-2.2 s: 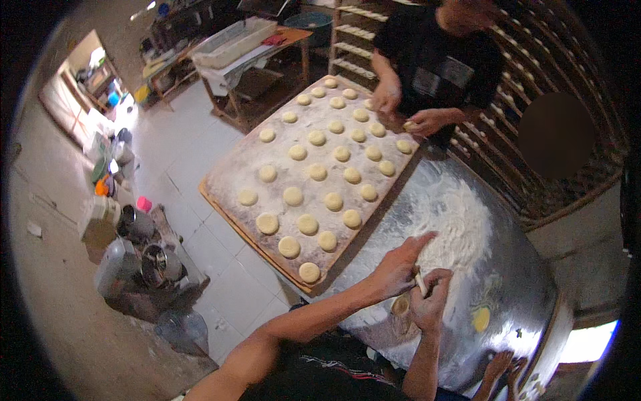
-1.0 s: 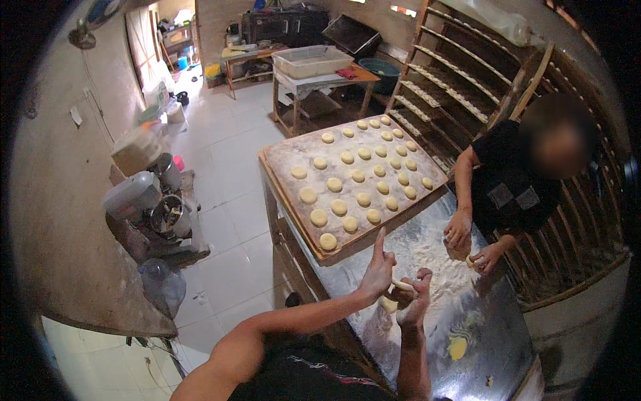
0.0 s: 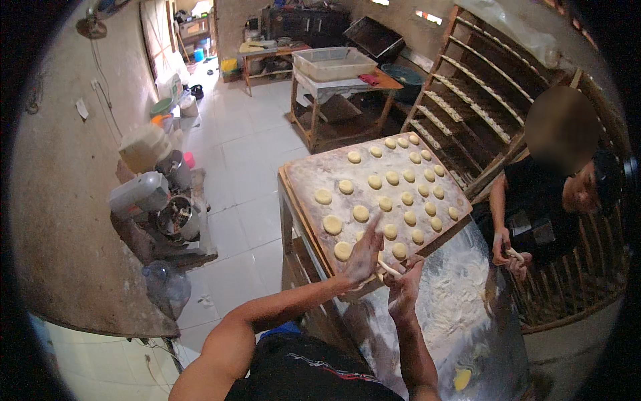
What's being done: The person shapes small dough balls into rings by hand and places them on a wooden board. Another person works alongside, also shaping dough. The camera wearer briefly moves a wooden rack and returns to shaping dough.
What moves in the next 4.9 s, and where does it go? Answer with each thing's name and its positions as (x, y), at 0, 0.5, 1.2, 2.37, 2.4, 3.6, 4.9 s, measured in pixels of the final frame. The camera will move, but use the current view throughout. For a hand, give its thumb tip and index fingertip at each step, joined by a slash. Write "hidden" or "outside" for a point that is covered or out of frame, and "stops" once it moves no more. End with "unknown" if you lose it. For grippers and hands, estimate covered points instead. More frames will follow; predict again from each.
dough piece shaped into a ring: (389, 269) (348, 224) (302, 168) stops
dough piece shaped into a ring: (324, 196) (324, 196) (324, 196) (443, 312) (443, 314) (416, 300) (395, 241)
left hand: (380, 234)/(377, 217) (341, 197)/(341, 181) (289, 147)/(286, 142) (442, 312)/(441, 307) (444, 315)/(443, 309) (418, 272)/(419, 247) (390, 243)/(387, 214)
right hand: (393, 280)/(406, 260) (354, 212)/(354, 212) (318, 148)/(322, 133) (434, 331)/(440, 333) (440, 333)/(445, 336) (407, 310)/(428, 297) (390, 250)/(394, 247)

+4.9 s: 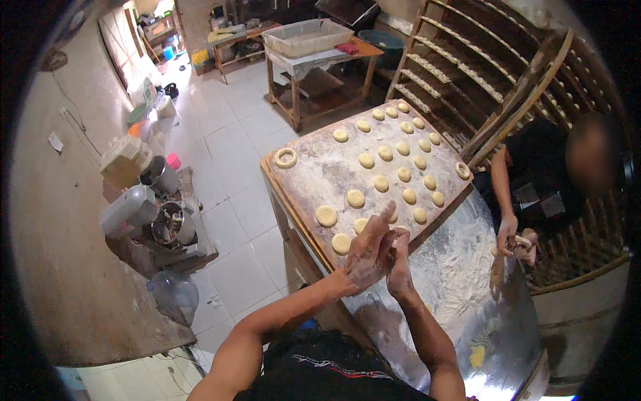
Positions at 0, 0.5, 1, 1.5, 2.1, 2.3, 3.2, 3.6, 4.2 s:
dough piece shaped into a ring: (397, 232) (333, 182) (314, 156) (314, 154) (311, 148) stops
dough piece shaped into a ring: (325, 216) (325, 216) (325, 216) (325, 216) (395, 249) (438, 296) (453, 311) (439, 296) (432, 314)
left hand: (391, 234)/(385, 202) (324, 154)/(316, 139) (305, 131)/(309, 130) (313, 147)/(309, 142) (313, 149)/(314, 142) (400, 240)/(402, 230) (446, 307)/(474, 268) (435, 271)/(431, 252) (417, 282)/(423, 270)
right hand: (392, 240)/(396, 235) (342, 174)/(344, 169) (317, 138)/(318, 136) (344, 183)/(347, 177) (390, 252)/(404, 239) (437, 299)/(459, 284) (444, 315)/(460, 305) (434, 303)/(454, 292) (443, 316)/(450, 305)

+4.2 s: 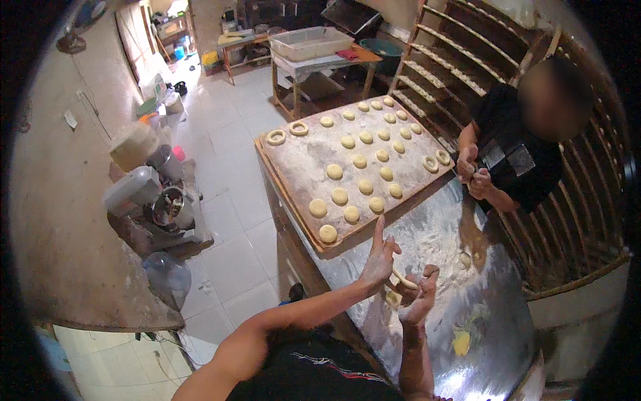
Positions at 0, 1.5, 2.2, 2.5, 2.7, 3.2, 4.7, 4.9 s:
dough piece shaped into a ring: (404, 279) (287, 158) (282, 152) stops
dough piece shaped into a ring: (334, 171) (334, 171) (333, 183) (427, 280) (424, 280) (429, 291) (402, 282) (391, 275)
left hand: (389, 246)/(395, 236) (272, 142)/(269, 134) (292, 146)/(284, 142) (416, 263)/(420, 251) (424, 278)/(424, 271) (431, 295)/(446, 271) (395, 249)/(394, 230) (390, 270)/(399, 247)
right hand: (415, 280)/(424, 273) (291, 149)/(294, 142) (330, 186)/(340, 182) (425, 282)/(445, 272) (433, 309)/(450, 307) (429, 291)/(437, 289) (413, 282)/(417, 275) (402, 270)/(406, 265)

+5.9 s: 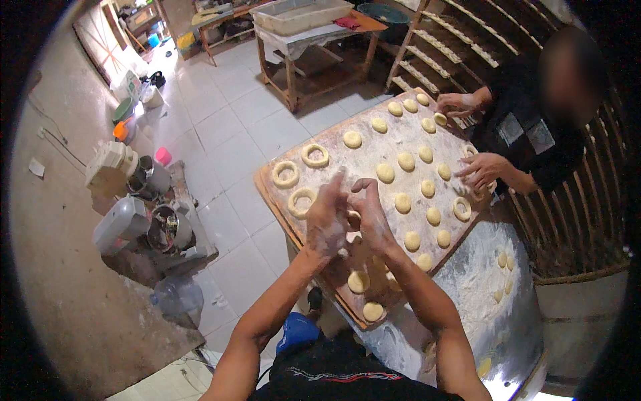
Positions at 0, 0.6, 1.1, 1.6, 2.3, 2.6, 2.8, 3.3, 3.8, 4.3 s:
dough piece shaped into a ring: (353, 216) (334, 177) stops
dough piece shaped into a ring: (359, 282) (359, 282) (363, 291) (470, 339) (471, 329) (454, 322) (452, 336) (450, 356) (420, 344) (377, 312)
small dough ball: (383, 260) (383, 260) (392, 278) hidden hidden hidden hidden hidden (449, 350) (449, 350)
left hand: (344, 196)/(339, 172) (333, 172)/(325, 151) (361, 296)/(354, 285) (462, 336)/(468, 325) (467, 323)/(498, 294) (455, 295)/(453, 266) (456, 308)/(461, 284) (454, 338)/(461, 320) (411, 316)/(408, 293) (368, 289)/(355, 261)
right hand: (352, 203)/(352, 195) (404, 234)/(409, 219) (390, 287)/(401, 274) (473, 346)/(475, 345) (466, 326)/(480, 323) (450, 326)/(467, 315) (447, 345)/(461, 324) (456, 352)/(449, 344) (430, 336)/(427, 328) (381, 289)/(373, 284)

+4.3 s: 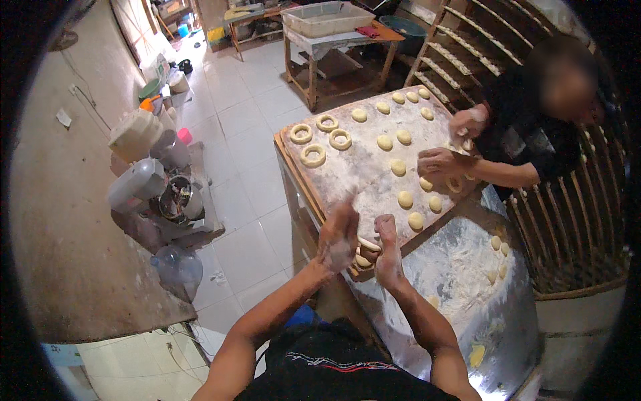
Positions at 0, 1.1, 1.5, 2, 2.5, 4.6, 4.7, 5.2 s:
dough piece shaped into a ring: (369, 244) (325, 179) stops
dough piece shaped into a ring: (365, 256) (365, 256) (364, 264) (452, 296) (459, 315) (421, 280) (414, 279) (394, 239)
left hand: (361, 217)/(351, 186) (330, 184)/(320, 169) (364, 269)/(362, 259) (451, 296)/(453, 288) (448, 320)/(471, 290) (419, 243)/(411, 215) (418, 242)/(416, 213) (388, 213)/(386, 188)
right hand: (374, 228)/(367, 226) (406, 231)/(413, 222) (382, 246)/(392, 243) (454, 333)/(461, 335) (458, 312)/(464, 307) (437, 271)/(431, 268) (412, 270)/(417, 260) (400, 239)/(407, 228)

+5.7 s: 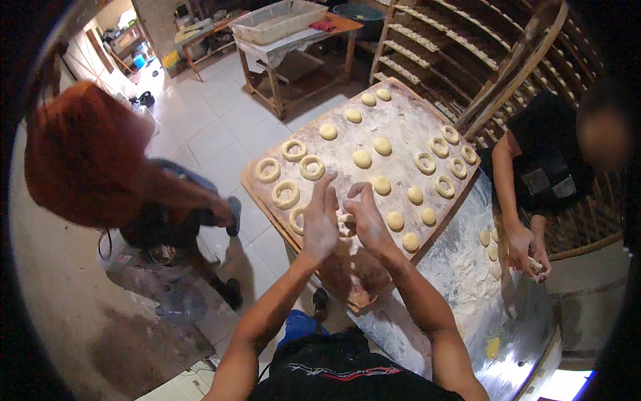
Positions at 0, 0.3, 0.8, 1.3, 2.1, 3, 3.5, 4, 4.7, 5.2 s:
dough piece shaped into a ring: (346, 221) (336, 197) stops
dough piece shaped into a ring: hidden hidden (440, 311) (454, 335) (450, 318) (473, 329) (461, 332) (449, 334) (345, 272) (328, 245)
left hand: (332, 190)/(333, 180) (327, 182)/(321, 165) (437, 309)/(442, 295) (455, 335)/(457, 326) (465, 289)/(461, 268) (478, 306)/(474, 279) (483, 327)/(485, 292) (452, 329)/(453, 305) (330, 251)/(324, 234) (323, 245)/(309, 228)
right hand: (347, 199)/(348, 195) (392, 177)/(404, 156) (407, 345)/(412, 342) (458, 340)/(457, 335) (449, 322)/(463, 317) (482, 351)/(487, 333) (481, 345)/(478, 330) (455, 324)/(445, 319) (343, 258)/(342, 248) (421, 279)/(422, 268)

